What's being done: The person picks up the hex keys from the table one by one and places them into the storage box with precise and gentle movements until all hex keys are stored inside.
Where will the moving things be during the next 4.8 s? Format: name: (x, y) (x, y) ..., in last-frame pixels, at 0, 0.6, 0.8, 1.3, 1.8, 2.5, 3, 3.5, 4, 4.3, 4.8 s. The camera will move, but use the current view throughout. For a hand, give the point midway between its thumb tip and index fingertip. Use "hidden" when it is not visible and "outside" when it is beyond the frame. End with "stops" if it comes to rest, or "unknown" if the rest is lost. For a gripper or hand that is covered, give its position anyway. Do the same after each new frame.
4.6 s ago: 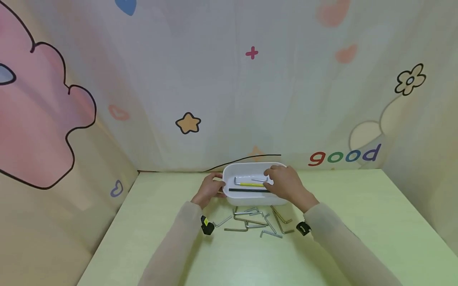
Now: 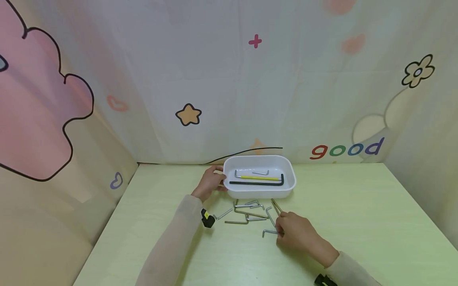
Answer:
small silver hex key: (271, 232) (273, 232) (271, 231) (265, 221) (266, 212) (264, 197) (263, 188) (263, 177) (261, 170) (260, 167) (258, 163)
right hand: (281, 229) (284, 229) (282, 226) (275, 217) (273, 209) (272, 196) (271, 187) (271, 177) (269, 170) (267, 167) (265, 164)

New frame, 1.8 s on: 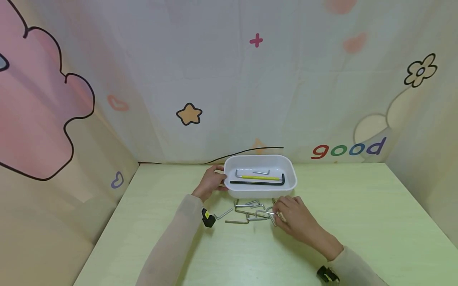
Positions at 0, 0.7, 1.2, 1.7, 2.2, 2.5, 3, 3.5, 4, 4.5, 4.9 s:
small silver hex key: (266, 212) (265, 196) (264, 188) (264, 177) (262, 170) (260, 167) (259, 163) (256, 167) (254, 181) stops
right hand: (274, 209) (273, 196) (272, 187) (272, 177) (270, 170) (267, 167) (266, 164) (263, 165) (260, 164) (262, 168) (263, 172)

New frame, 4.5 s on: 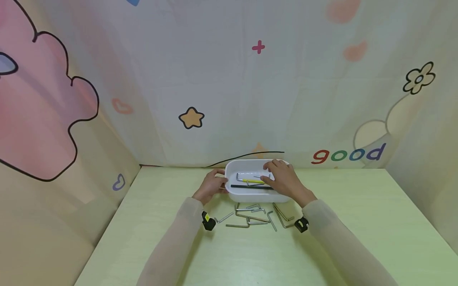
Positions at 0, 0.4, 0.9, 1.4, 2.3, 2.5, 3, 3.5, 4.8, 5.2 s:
right hand: (263, 172) (264, 176) (267, 182) (271, 191) (272, 211) (273, 214) (274, 220) (273, 220) (277, 214) (276, 212)

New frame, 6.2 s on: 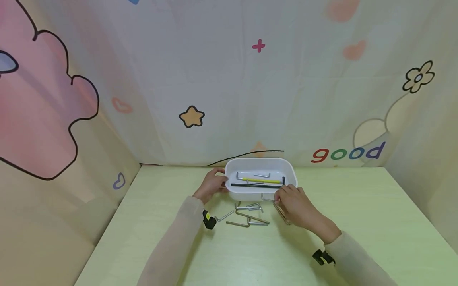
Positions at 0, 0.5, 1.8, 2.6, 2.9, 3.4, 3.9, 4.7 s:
small silver hex key: (270, 199) (271, 181) (264, 159) (261, 165) (260, 184) stops
right hand: (276, 198) (278, 185) (270, 160) (267, 164) (263, 167) (264, 168) (265, 172) (266, 177)

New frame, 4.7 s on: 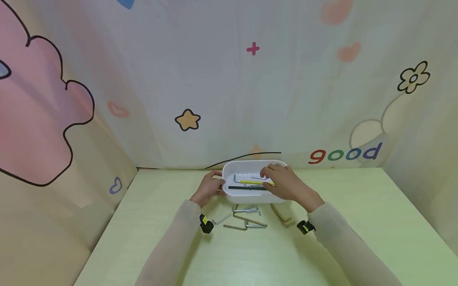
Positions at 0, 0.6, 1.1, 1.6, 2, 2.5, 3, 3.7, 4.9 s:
small silver hex key: (255, 226) (255, 226) (255, 226) (255, 226) (255, 226) (254, 227) (254, 226) (253, 221) (255, 210)
right hand: (263, 180) (262, 188) (262, 203) (259, 213) (258, 218) (256, 220) (256, 220) (259, 217) (256, 205)

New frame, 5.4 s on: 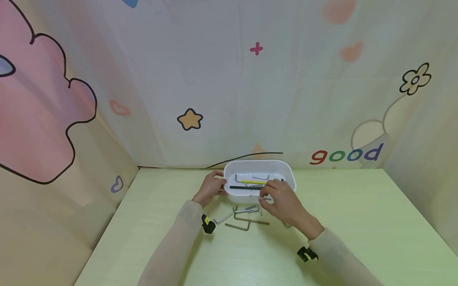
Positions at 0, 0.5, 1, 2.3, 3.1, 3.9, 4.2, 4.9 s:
small silver hex key: (260, 197) (260, 186) (259, 176) (254, 169) (253, 179) stops
right hand: (261, 195) (260, 184) (260, 175) (257, 166) (256, 165) (258, 176) (259, 184) (271, 200)

